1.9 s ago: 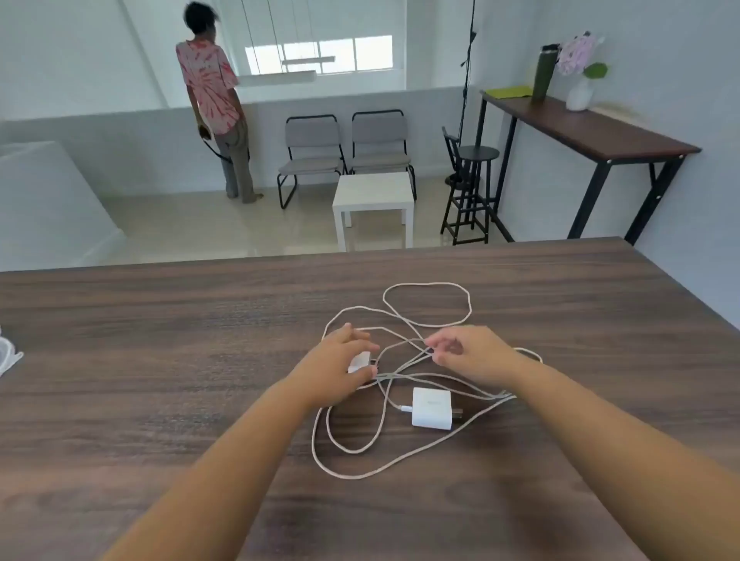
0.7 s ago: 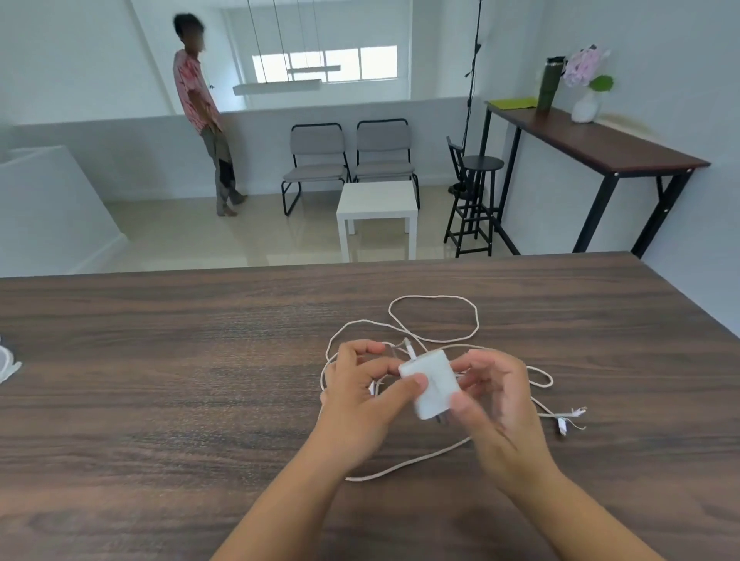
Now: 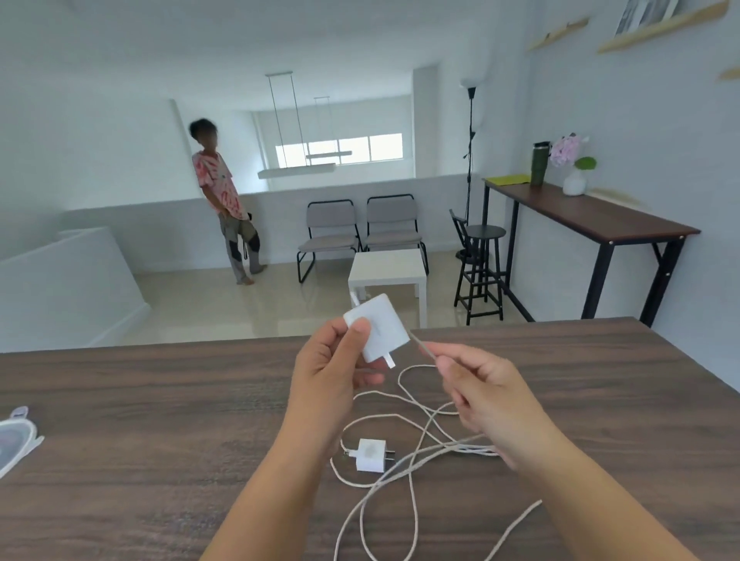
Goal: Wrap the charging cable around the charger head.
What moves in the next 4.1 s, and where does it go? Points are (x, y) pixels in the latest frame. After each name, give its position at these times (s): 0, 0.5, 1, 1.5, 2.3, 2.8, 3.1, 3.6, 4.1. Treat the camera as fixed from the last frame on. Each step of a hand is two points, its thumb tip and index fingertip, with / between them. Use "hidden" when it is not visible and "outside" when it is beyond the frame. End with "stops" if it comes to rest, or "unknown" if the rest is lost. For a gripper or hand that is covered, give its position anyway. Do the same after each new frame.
larger white charger with cable: (378, 327) (401, 374) (418, 427) (430, 451) (418, 415) (390, 396) (393, 416) (408, 438) (401, 405)
left hand: (363, 325)/(375, 327) (395, 371)/(398, 363) (408, 419)/(421, 413) (413, 436)/(433, 427) (403, 411)/(422, 405) (378, 394)/(380, 383) (393, 420)/(392, 395) (396, 435)/(407, 414) (387, 401)/(400, 391)
right hand: (440, 361)/(420, 348) (424, 396)/(425, 406) (416, 406)/(440, 409) (421, 412)/(434, 421) (425, 409)/(417, 411) (419, 434)/(414, 440) (419, 432)/(427, 435) (414, 397)/(416, 409) (419, 407)/(428, 434)

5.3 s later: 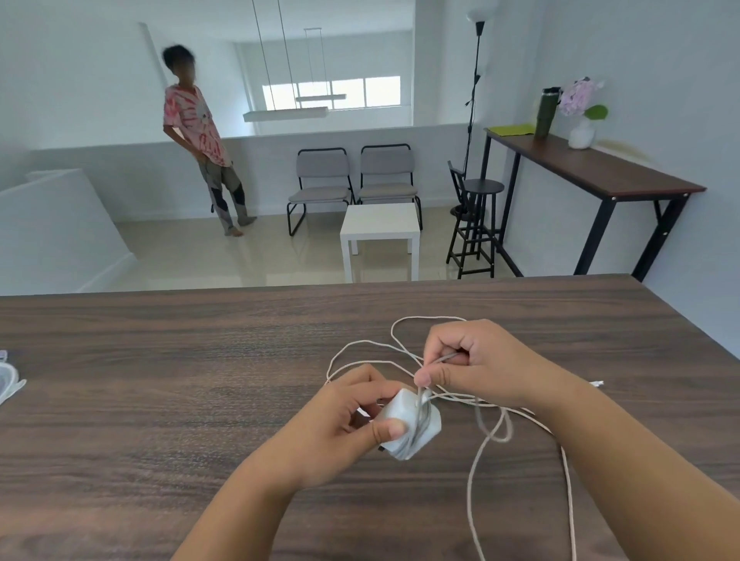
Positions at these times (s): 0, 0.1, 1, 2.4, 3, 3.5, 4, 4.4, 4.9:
larger white charger with cable: (410, 423) (415, 422) (383, 364) (366, 343) (359, 350) (385, 376) (389, 391) (397, 391) (386, 388)
left hand: (407, 422)/(422, 399) (409, 418)/(421, 395) (379, 366)/(374, 354) (349, 343)/(357, 341) (342, 352)/(352, 353) (381, 377)/(376, 361) (387, 388)/(395, 363) (385, 387)/(398, 366) (386, 398)/(389, 363)
right hand: (414, 380)/(433, 378) (415, 369)/(432, 375) (417, 382)/(413, 392) (397, 399)/(393, 398) (386, 413)/(382, 415) (400, 353)/(411, 362) (402, 342)/(432, 342) (406, 343)/(432, 354) (408, 342)/(432, 358)

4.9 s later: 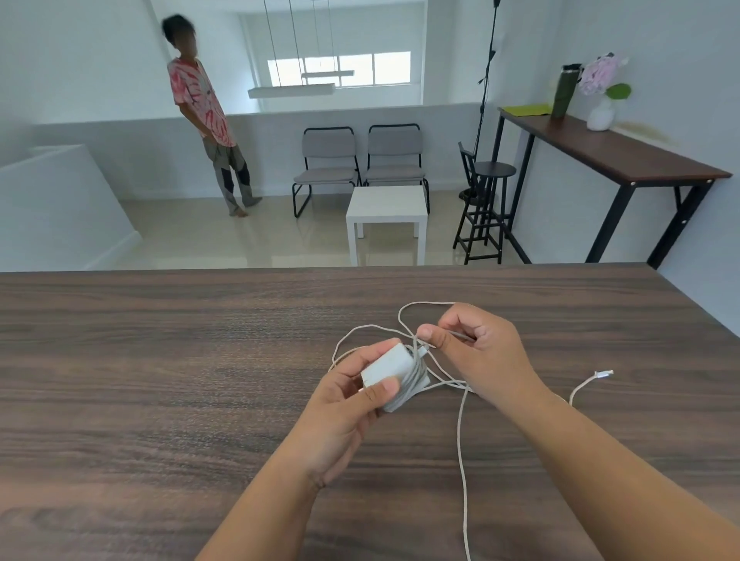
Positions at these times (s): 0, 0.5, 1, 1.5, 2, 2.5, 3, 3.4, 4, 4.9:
larger white charger with cable: (395, 375) (397, 379) (369, 343) (387, 372) (394, 374) (372, 345) (393, 378) (388, 356) (377, 354) (404, 365)
left hand: (395, 385)/(398, 349) (398, 401)/(394, 356) (370, 352)/(358, 326) (395, 390)/(386, 348) (393, 390)/(390, 345) (373, 351)/(359, 326) (394, 387)/(386, 343) (375, 359)/(376, 327) (376, 356)/(361, 333) (392, 373)/(392, 333)
right hand: (419, 328)/(444, 346) (401, 337)/(413, 344) (391, 376)/(396, 385) (396, 361)/(404, 367) (394, 346)/(410, 365) (389, 388)/(388, 398) (402, 335)/(410, 350) (394, 360)/(389, 369) (390, 368)/(391, 375) (410, 377)/(410, 390)

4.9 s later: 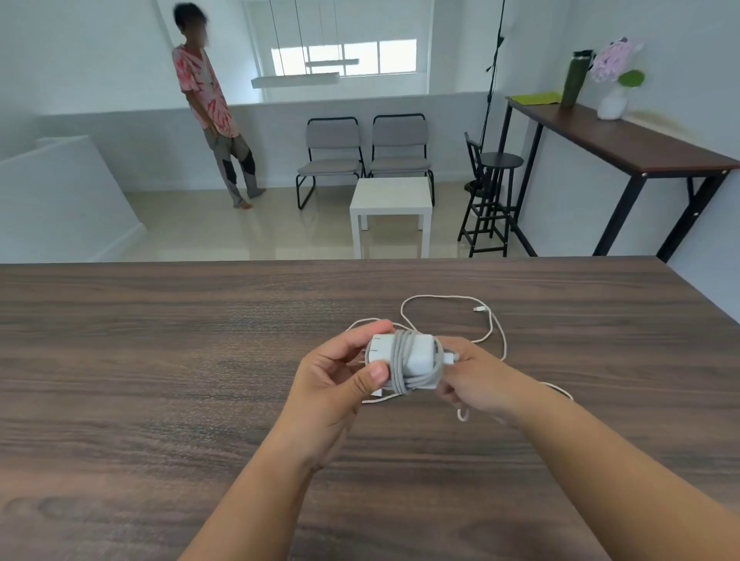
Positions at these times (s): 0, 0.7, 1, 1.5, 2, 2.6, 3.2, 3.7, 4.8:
larger white charger with cable: (405, 361) (391, 353) (408, 381) (418, 392) (386, 331) (401, 359) (422, 379) (391, 329) (404, 367)
left hand: (392, 369)/(393, 328) (392, 361)/(376, 328) (402, 387)/(402, 346) (399, 386)/(411, 350) (368, 335)/(370, 316) (409, 362)/(399, 332) (403, 375)/(410, 339) (362, 327)/(385, 313) (415, 363)/(403, 342)
right hand: (411, 372)/(411, 386) (409, 367)/(407, 375) (411, 353)/(421, 367) (414, 351)/(435, 380) (399, 390)/(417, 404) (414, 349)/(425, 361) (417, 331)/(439, 358) (405, 356)/(399, 360) (412, 370)/(423, 381)

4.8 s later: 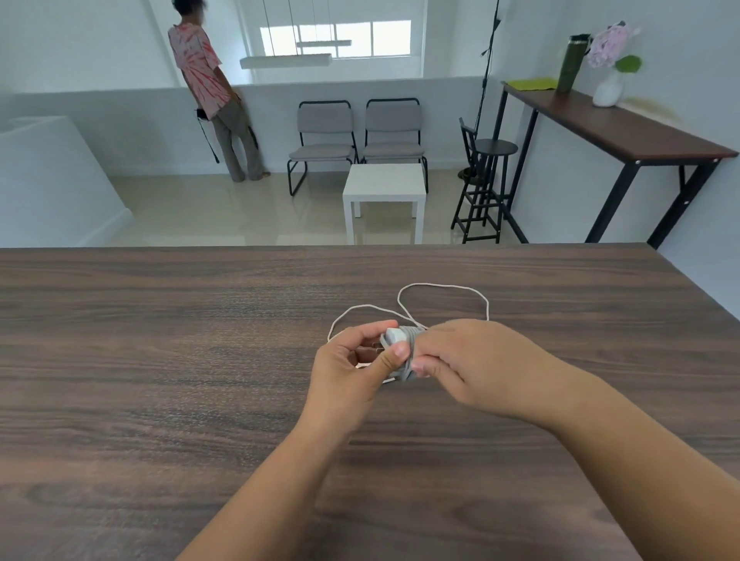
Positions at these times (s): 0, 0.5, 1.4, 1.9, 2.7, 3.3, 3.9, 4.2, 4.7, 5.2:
larger white charger with cable: (401, 350) (399, 341) (413, 361) (419, 357) (391, 362) (389, 371) (395, 378) (393, 374) (392, 369) (392, 358)
left hand: (412, 347)/(399, 326) (382, 328)/(388, 331) (408, 351)/(406, 335) (421, 376)/(400, 333) (383, 341)/(392, 332) (395, 370)/(395, 341) (406, 375)/(404, 345) (403, 383)/(402, 347) (409, 385)/(395, 342) (413, 372)/(392, 330)
right hand: (409, 354)/(419, 364) (403, 386)/(407, 402) (418, 332)/(413, 343) (428, 320)/(431, 326) (418, 350)/(414, 352) (434, 337)/(424, 332) (419, 360)/(404, 354) (422, 361)/(405, 362) (441, 373)/(418, 355) (432, 356)/(428, 335)

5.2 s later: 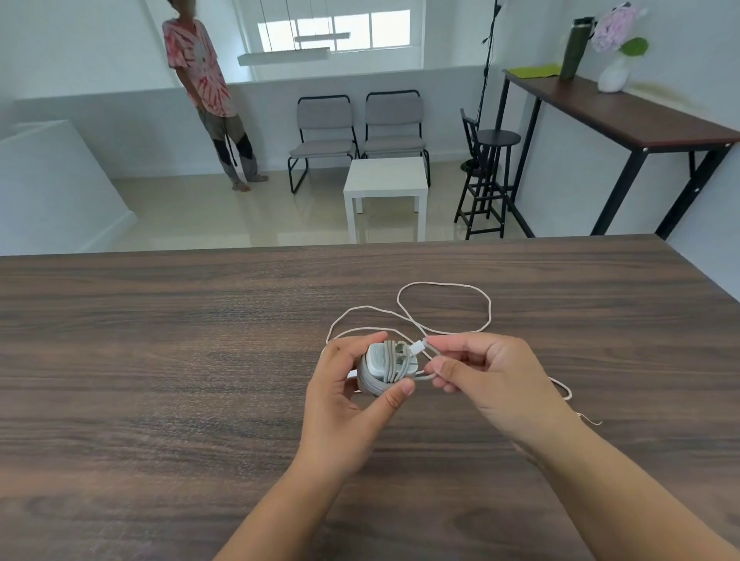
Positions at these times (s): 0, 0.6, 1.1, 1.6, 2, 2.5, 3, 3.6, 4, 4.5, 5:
larger white charger with cable: (387, 365) (392, 375) (395, 371) (400, 377) (404, 384) (401, 380) (403, 383) (404, 385) (413, 383) (408, 372) (408, 376)
left hand: (409, 380)/(386, 337) (413, 390)/(390, 341) (416, 387)/(394, 336) (421, 397)/(407, 345) (427, 405)/(411, 352) (424, 402)/(406, 351) (426, 403)/(397, 371) (425, 405)/(401, 368) (437, 405)/(411, 362) (431, 395)/(405, 349) (431, 397)/(404, 353)
right hand: (429, 363)/(424, 341) (420, 374)/(424, 376) (433, 373)/(435, 360) (439, 370)/(450, 331) (435, 372)/(463, 350) (428, 375)/(437, 346) (430, 379)/(429, 378) (429, 386)/(426, 380) (439, 388)/(450, 374) (446, 371)/(440, 352) (443, 372)/(453, 322)

